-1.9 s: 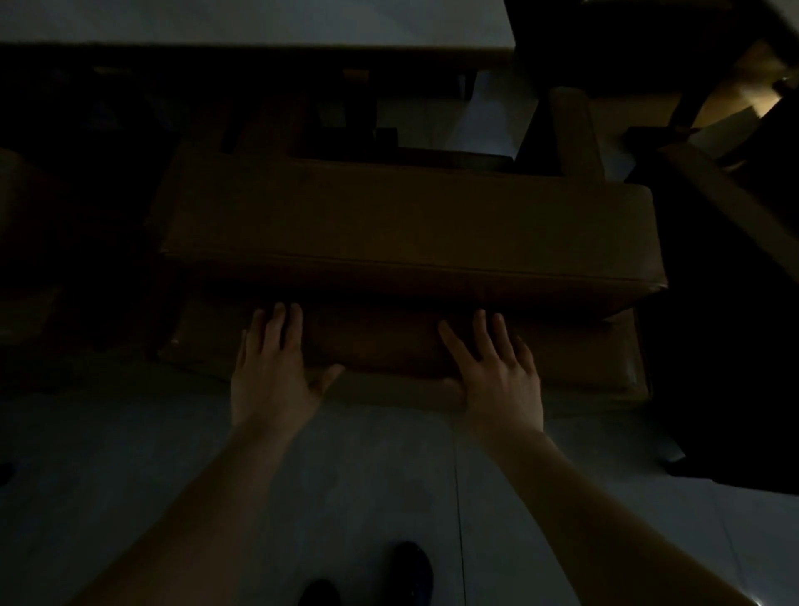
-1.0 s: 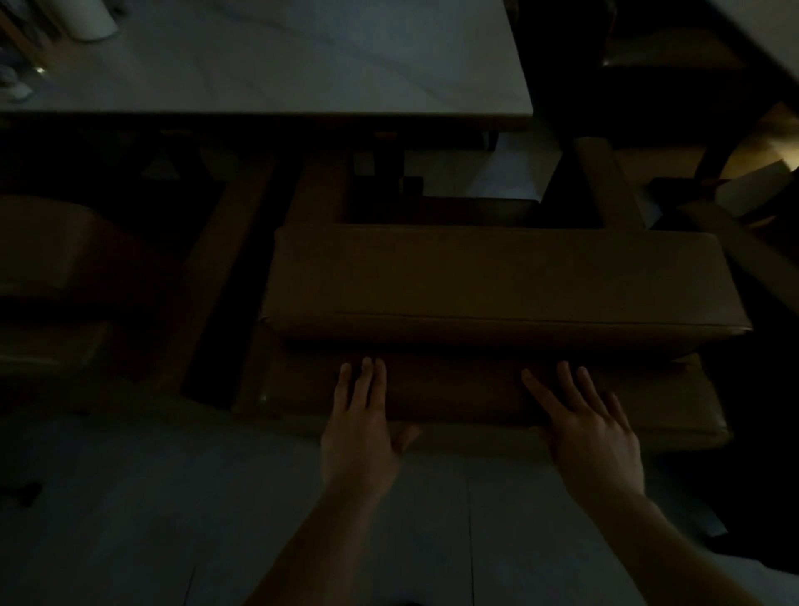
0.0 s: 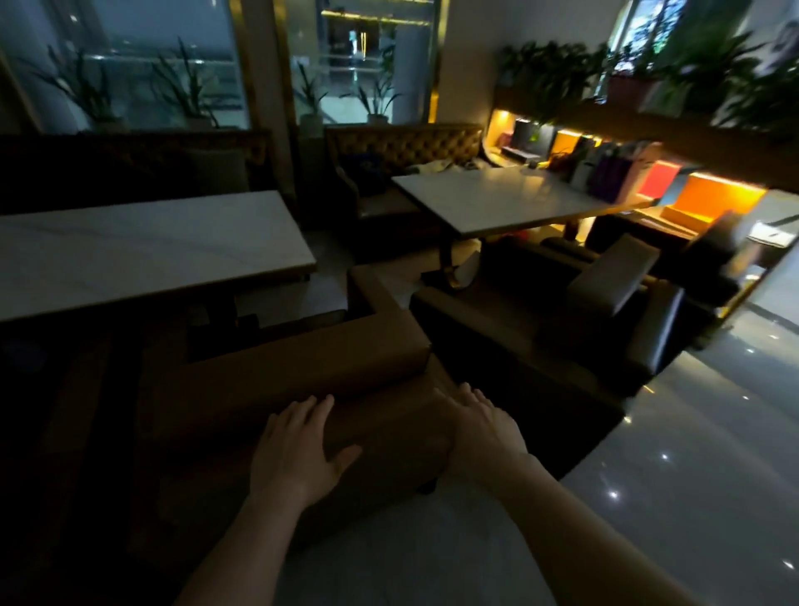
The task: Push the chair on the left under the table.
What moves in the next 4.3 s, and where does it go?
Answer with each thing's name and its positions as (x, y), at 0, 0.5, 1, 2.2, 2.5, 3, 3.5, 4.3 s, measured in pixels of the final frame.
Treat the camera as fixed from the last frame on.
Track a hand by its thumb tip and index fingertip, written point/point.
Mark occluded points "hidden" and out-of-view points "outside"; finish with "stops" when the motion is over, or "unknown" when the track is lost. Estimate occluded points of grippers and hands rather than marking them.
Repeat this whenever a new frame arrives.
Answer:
brown leather armchair: (568, 325) (568, 325) (568, 325) (587, 297) (586, 301) (565, 293) (538, 290) (651, 261)
left hand: (363, 439)/(331, 387) (629, 416)/(570, 355) (762, 380)/(705, 333) (662, 348)/(631, 316) (657, 350)/(628, 322) (631, 341)/(606, 313) (578, 343)/(562, 310) (622, 297)/(594, 275)
right hand: (427, 440)/(434, 384) (677, 412)/(667, 369) (791, 384)/(789, 351) (666, 330)/(638, 299) (661, 334)/(631, 304) (638, 329)/(612, 299) (595, 330)/(577, 299) (648, 287)/(635, 262)

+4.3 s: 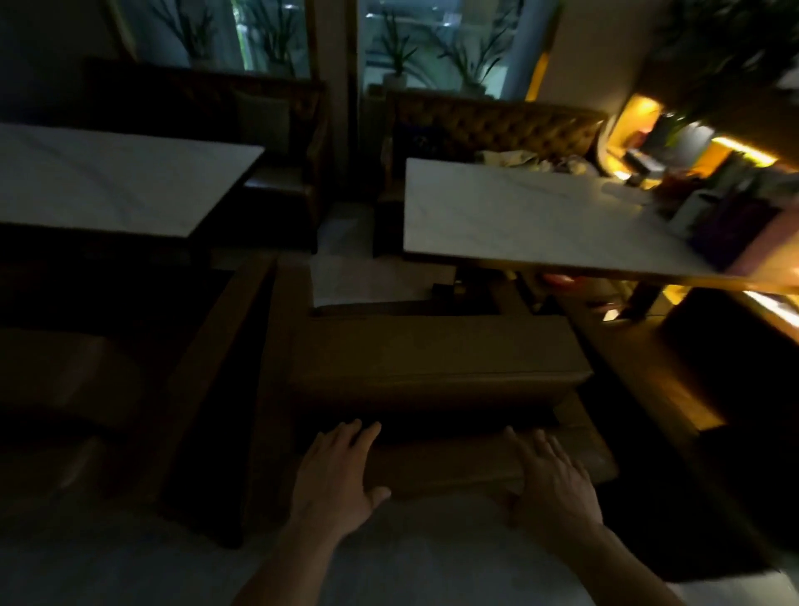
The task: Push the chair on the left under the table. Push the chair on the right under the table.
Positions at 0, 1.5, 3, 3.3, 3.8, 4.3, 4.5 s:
brown leather armchair: (724, 394) (724, 394) (728, 453) (728, 470) (685, 409) (670, 381) (670, 385)
left hand: (397, 481)/(380, 411) outside outside outside outside outside/(788, 438) outside/(791, 445)
right hand: (481, 484)/(511, 416) outside outside outside outside outside outside

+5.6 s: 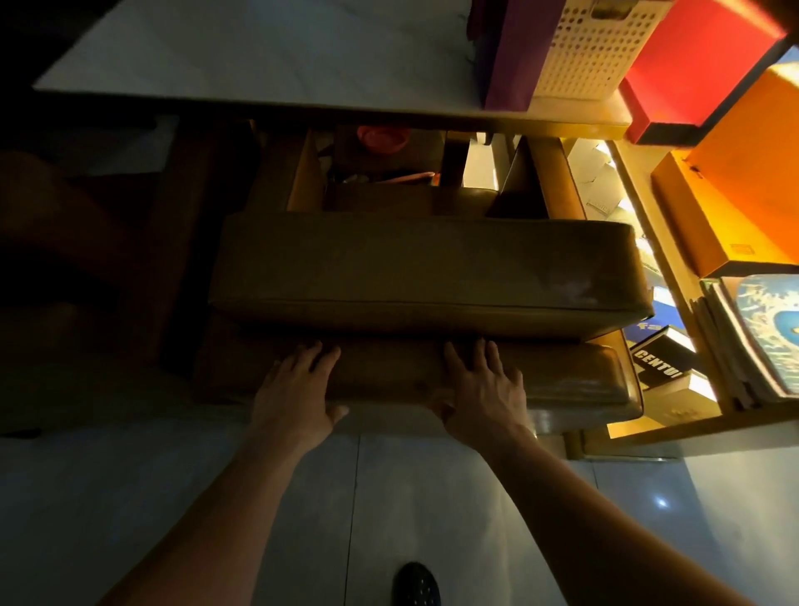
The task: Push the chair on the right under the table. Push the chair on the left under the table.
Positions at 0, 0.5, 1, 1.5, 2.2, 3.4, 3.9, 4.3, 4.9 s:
brown leather armchair: (75, 256) (75, 256) (75, 256) (75, 256) outside outside outside outside (227, 252)
brown leather armchair: (431, 281) (453, 289) stops
left hand: (351, 399)/(335, 336) (268, 416)/(245, 336) outside outside outside outside outside outside outside
right hand: (424, 399)/(450, 338) (356, 427)/(387, 349) outside/(82, 358) outside outside outside outside outside outside

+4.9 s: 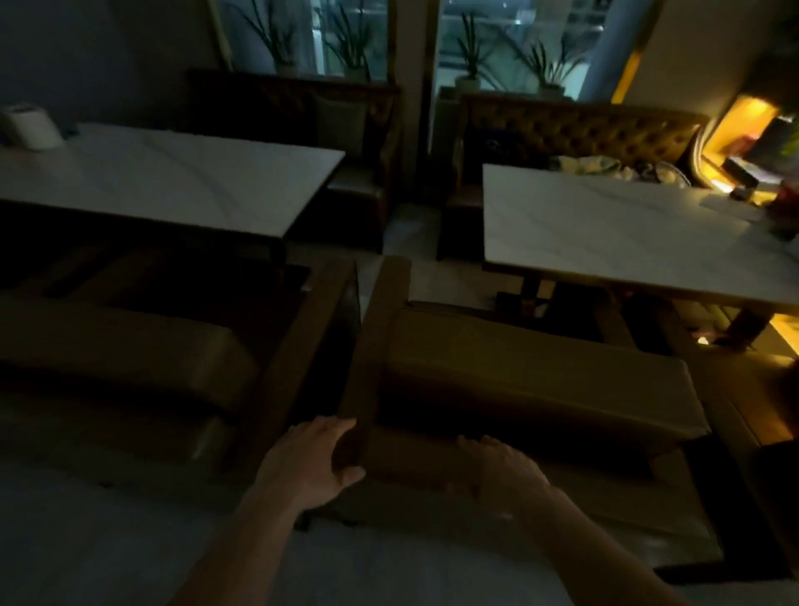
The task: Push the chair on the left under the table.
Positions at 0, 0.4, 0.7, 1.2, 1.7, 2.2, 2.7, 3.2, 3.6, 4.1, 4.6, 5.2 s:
brown leather armchair: (131, 362) (131, 362) (131, 362) (131, 362) (146, 356) (152, 375) (160, 385) (189, 365) (190, 374) (214, 360) (226, 359) (242, 368)
left hand: (368, 465)/(354, 410) (69, 491)/(75, 426) outside outside (14, 418)/(25, 379) outside/(6, 403) outside outside outside outside outside outside
right hand: (444, 488)/(458, 437) (175, 491)/(211, 427) (41, 475)/(91, 417) (77, 440)/(115, 393) (88, 437)/(119, 397) (46, 455)/(99, 420) (23, 448)/(74, 420) (48, 429)/(85, 395) (35, 437)/(65, 400) (56, 422)/(89, 390) (44, 418)/(85, 392) (43, 419)/(86, 394)

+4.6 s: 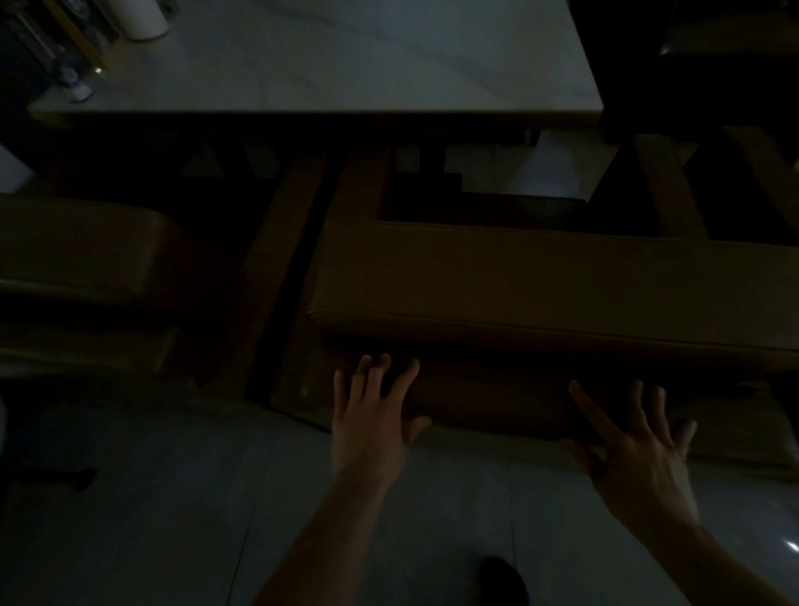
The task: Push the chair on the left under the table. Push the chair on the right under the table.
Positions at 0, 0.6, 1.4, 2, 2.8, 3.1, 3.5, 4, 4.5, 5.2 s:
brown leather armchair: (549, 300) (555, 308) (516, 320) (486, 298) stops
brown leather armchair: (755, 194) (755, 194) (755, 194) (755, 194) (755, 194) (755, 194) (755, 194) (755, 194) (755, 194) outside
left hand: (429, 409)/(412, 355) (428, 418)/(412, 362) (427, 418)/(414, 358) (459, 450)/(438, 382) outside unknown
right hand: (568, 435)/(579, 384) (566, 437)/(576, 387) (573, 435)/(581, 376) (639, 475)/(646, 407) outside unknown

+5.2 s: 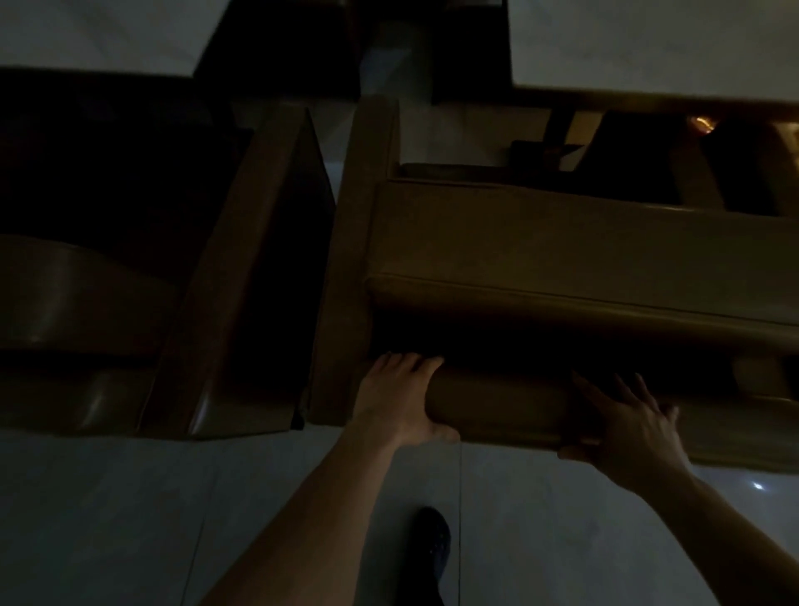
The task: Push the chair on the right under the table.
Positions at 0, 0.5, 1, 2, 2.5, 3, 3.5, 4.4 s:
brown leather armchair: (574, 281) (556, 321) (541, 338) (552, 300) (543, 296) (533, 280) (530, 272) (564, 295)
left hand: (462, 437)/(444, 354) (425, 503)/(410, 406) (399, 515)/(393, 418) (401, 458)/(387, 372) (406, 452)/(394, 371) (411, 442)/(397, 363) (414, 440)/(399, 361) (411, 435)/(400, 356)
right hand: (556, 451)/(578, 362) (529, 516)/(553, 420) (501, 529)/(529, 425) (518, 489)/(557, 404) (524, 473)/(559, 395) (527, 462)/(557, 384) (531, 460)/(557, 382) (525, 460)/(568, 378)

